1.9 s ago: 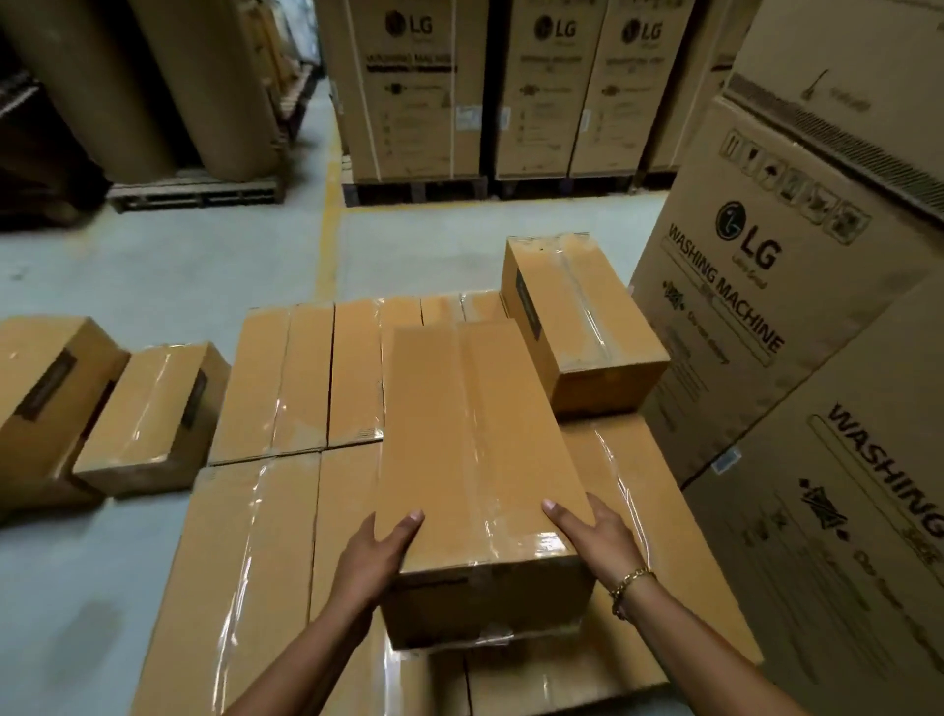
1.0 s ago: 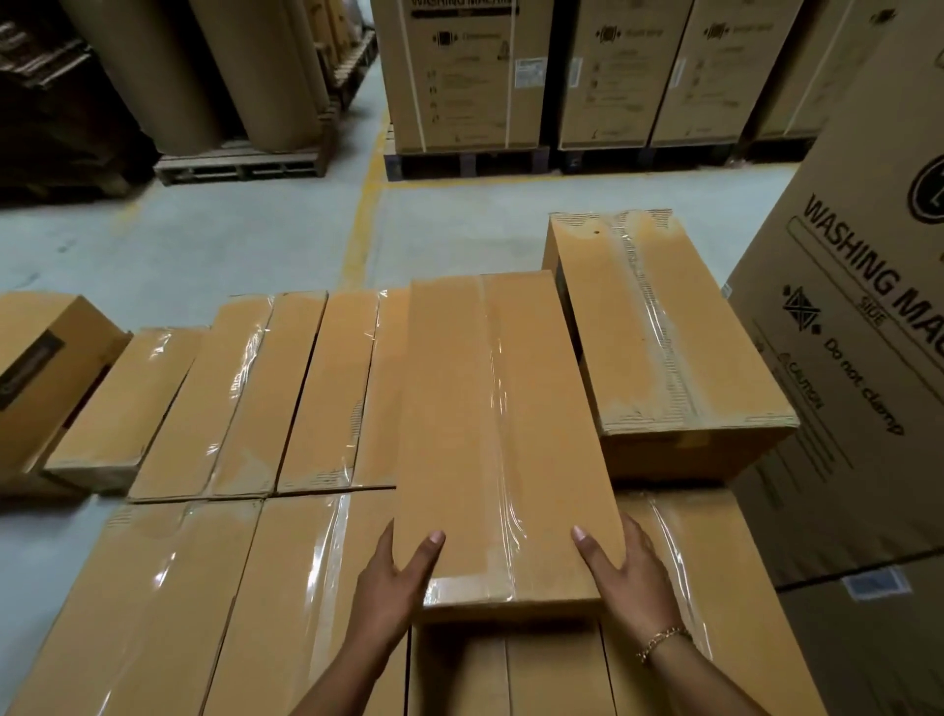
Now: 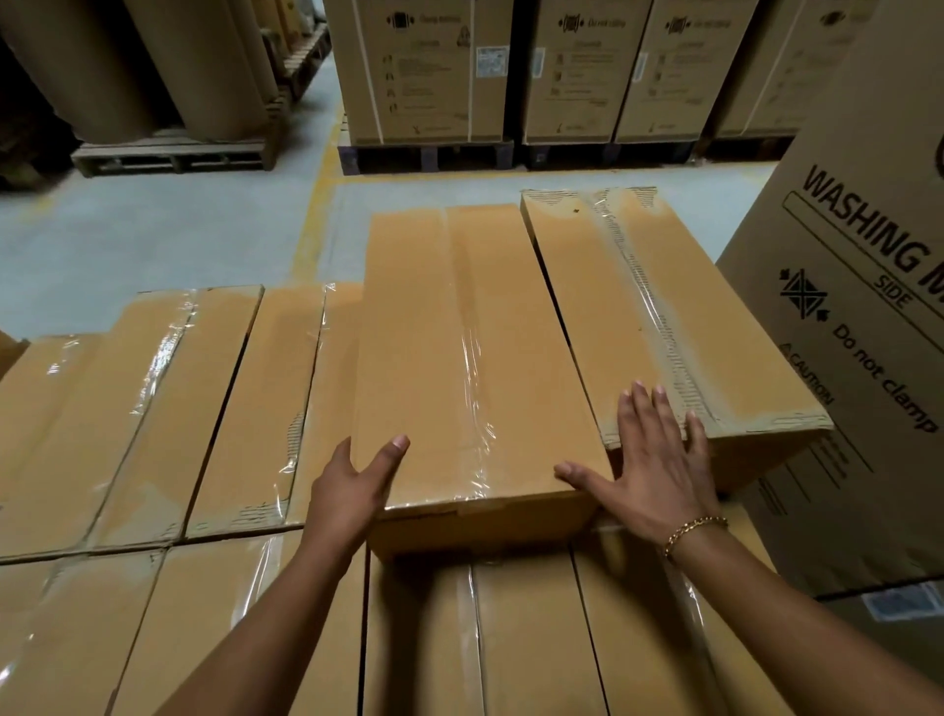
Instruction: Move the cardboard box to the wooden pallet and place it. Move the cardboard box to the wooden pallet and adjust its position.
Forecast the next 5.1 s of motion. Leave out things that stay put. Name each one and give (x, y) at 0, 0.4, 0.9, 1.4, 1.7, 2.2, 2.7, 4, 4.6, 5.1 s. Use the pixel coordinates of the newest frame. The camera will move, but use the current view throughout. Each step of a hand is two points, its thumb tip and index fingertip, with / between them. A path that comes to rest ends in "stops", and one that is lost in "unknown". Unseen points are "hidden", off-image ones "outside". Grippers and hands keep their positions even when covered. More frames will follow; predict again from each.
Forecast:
taped brown cardboard box: (469, 366) (469, 354) (468, 346) (470, 342) (469, 342) (471, 343) (468, 343) (458, 340) stops
left hand: (400, 431)/(344, 431) (400, 414)/(345, 415) (401, 400)/(344, 403) (404, 392)/(344, 395) (404, 394)/(343, 397) (404, 398)/(345, 401) (404, 398)/(350, 393) (284, 450)/(250, 386) unknown
right hand: (565, 458)/(627, 382) (556, 440)/(610, 390) (554, 428)/(612, 401) (551, 419)/(613, 400) (553, 420)/(614, 401) (554, 421)/(613, 402) (554, 421)/(602, 387) (588, 435)/(629, 369) unknown

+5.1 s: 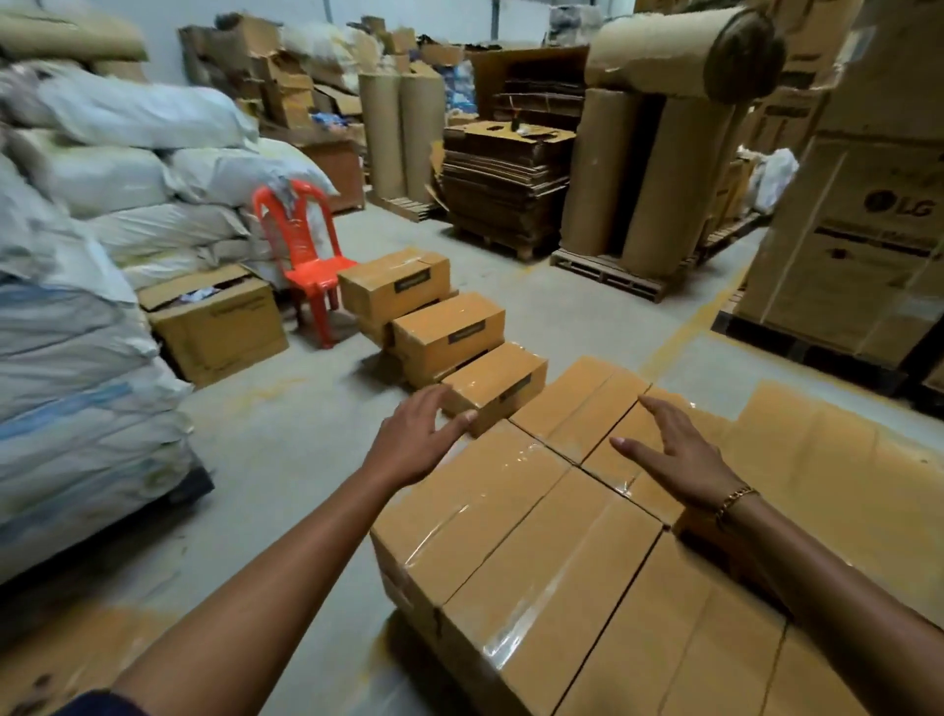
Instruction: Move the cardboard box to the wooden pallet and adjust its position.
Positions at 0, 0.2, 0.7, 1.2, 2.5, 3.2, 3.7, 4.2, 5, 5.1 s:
taped cardboard box with slit flap: (394, 285) (394, 285) (394, 285) (394, 285) (394, 285) (396, 283) (396, 266) (421, 232) (384, 274) (385, 282)
left hand: (471, 409)/(451, 381) (362, 402)/(346, 380) (197, 339)/(199, 333) (241, 288)/(239, 286) (321, 230)/(322, 237) (353, 263)/(348, 271) (358, 241)/(357, 251) (377, 203)/(382, 215) (357, 230)/(364, 246) (359, 235)/(366, 252)
right hand: (614, 437)/(639, 396) (502, 405)/(529, 366) (336, 368)/(366, 342) (337, 308)/(358, 301) (347, 243)/(363, 251) (374, 274)/(384, 292) (373, 247)/(385, 268) (376, 213)/(382, 214) (316, 244)/(319, 249) (314, 251)/(319, 259)

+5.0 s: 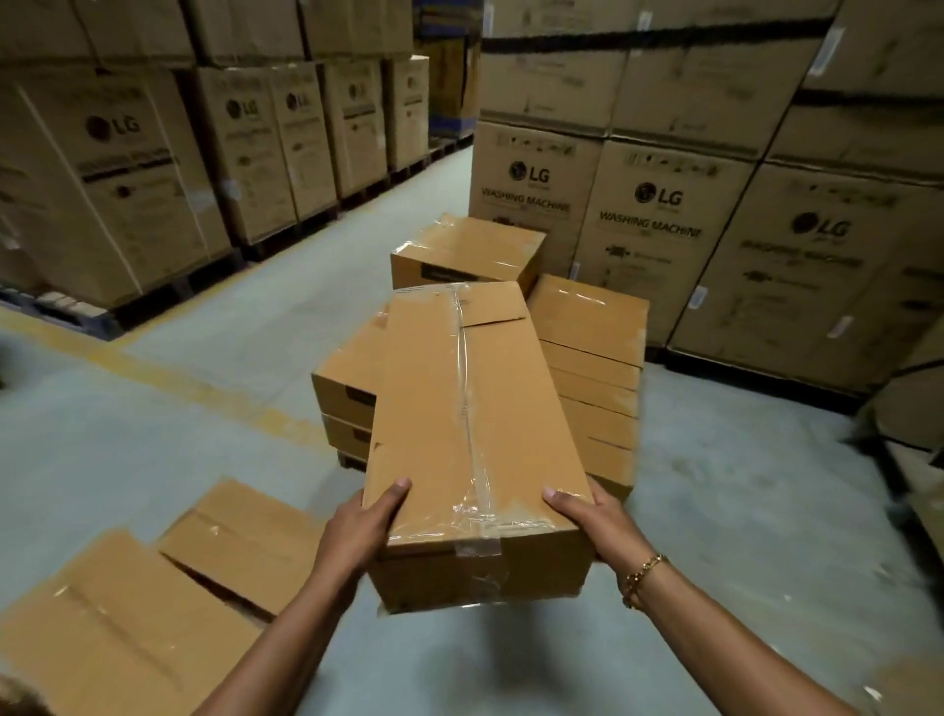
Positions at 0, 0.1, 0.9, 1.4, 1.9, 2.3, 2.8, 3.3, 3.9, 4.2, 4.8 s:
taped cardboard box with slit flap: (470, 428) (496, 415) (607, 330) (617, 319) (581, 309) (563, 290) (531, 288) (517, 300) (487, 288) (474, 283) (474, 279)
left hand: (402, 475)/(397, 491) (436, 452)/(426, 471) (580, 343)/(567, 355) (613, 335)/(601, 358) (591, 315)/(576, 345) (584, 289)/(563, 326) (558, 298)/(542, 323) (544, 316)/(531, 339) (504, 308)/(487, 330) (485, 303)/(467, 325) (480, 305)/(462, 327)
right hand: (546, 487)/(551, 476) (571, 471)/(575, 463) (663, 352)/(667, 350) (677, 316)/(665, 320) (631, 294)/(615, 302) (603, 280)/(589, 287) (571, 284)/(557, 289) (554, 302)/(546, 289) (519, 290)/(510, 276) (503, 281)/(494, 269) (513, 286)/(497, 271)

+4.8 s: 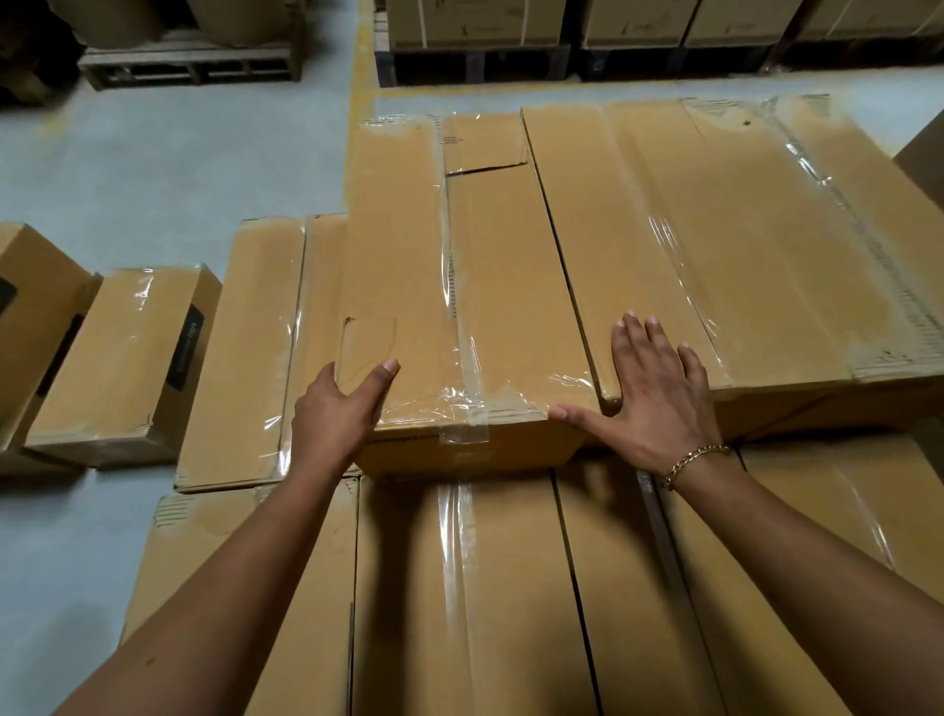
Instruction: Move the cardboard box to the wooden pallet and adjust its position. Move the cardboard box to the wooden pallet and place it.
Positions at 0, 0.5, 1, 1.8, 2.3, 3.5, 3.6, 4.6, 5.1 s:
left hand: (389, 356)/(326, 360) (390, 340)/(328, 346) (386, 331)/(328, 339) (382, 340)/(328, 346) (395, 334)/(344, 341) (284, 583)/(282, 526) (274, 577)/(258, 507) unknown
right hand: (554, 401)/(620, 317) (553, 385)/(616, 320) (555, 391)/(621, 322) (557, 387)/(619, 324) (560, 384)/(620, 321) (565, 492)/(621, 402) (569, 526)/(623, 424) unknown

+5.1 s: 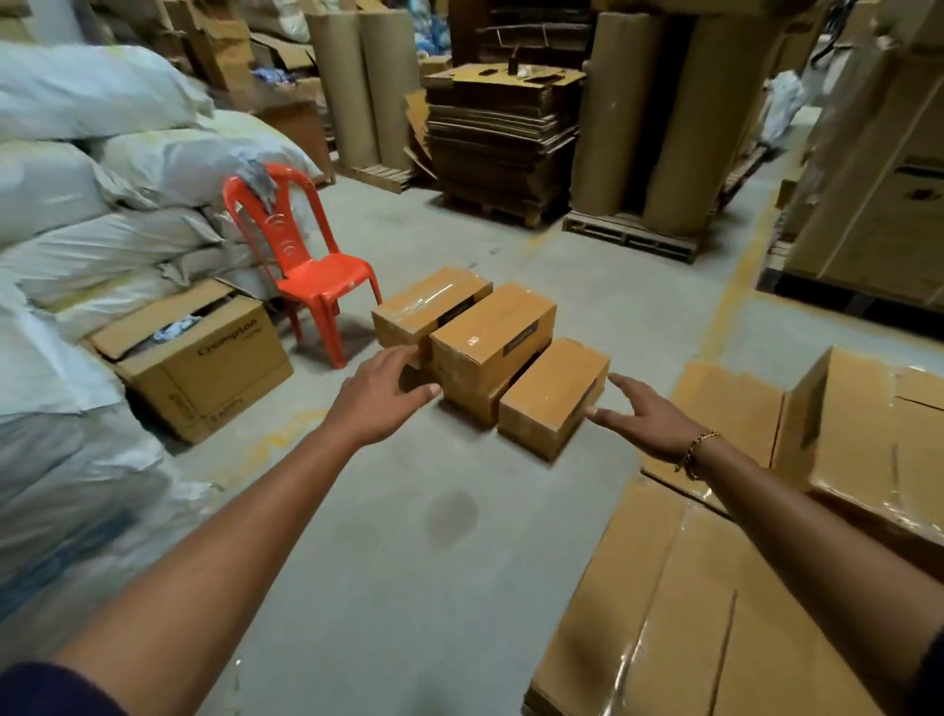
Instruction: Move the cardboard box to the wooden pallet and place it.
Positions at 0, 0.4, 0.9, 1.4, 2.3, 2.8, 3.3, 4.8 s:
taped brown cardboard box: (553, 394) (553, 394) (553, 394) (553, 394) (548, 394) (561, 369) (573, 307) (636, 379)
left hand: (438, 381)/(415, 344) (390, 329)/(378, 306) (442, 301)/(436, 295) (496, 315)/(492, 320) (521, 387)/(509, 394) (528, 365)/(519, 366) (540, 287)/(527, 293) (557, 347)/(556, 353)
right hand: (588, 409)/(608, 372) (508, 354)/(534, 335) (523, 320)/(541, 325) (543, 339)/(555, 353) (550, 411)/(556, 425) (567, 385)/(571, 391) (586, 301)/(590, 315) (632, 397)/(637, 412)

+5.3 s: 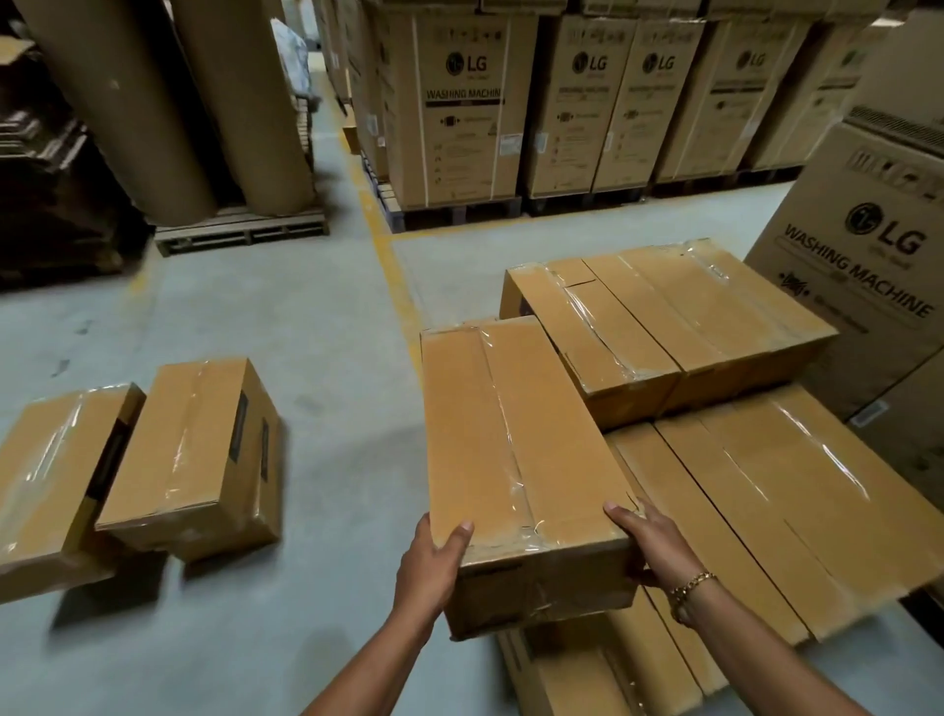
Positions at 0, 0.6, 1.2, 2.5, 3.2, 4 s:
taped brown cardboard box: (513, 458) (548, 414) (514, 345) (512, 340) (511, 340) (504, 341)
left hand: (466, 516)/(445, 510) (523, 476)/(489, 477) (501, 408)/(475, 402) (495, 393)/(462, 380) (495, 388)/(461, 376) (474, 447)/(487, 441)
right hand: (606, 504)/(612, 503) (622, 459)/(631, 457) (581, 392)/(607, 399) (568, 404)/(576, 361) stops

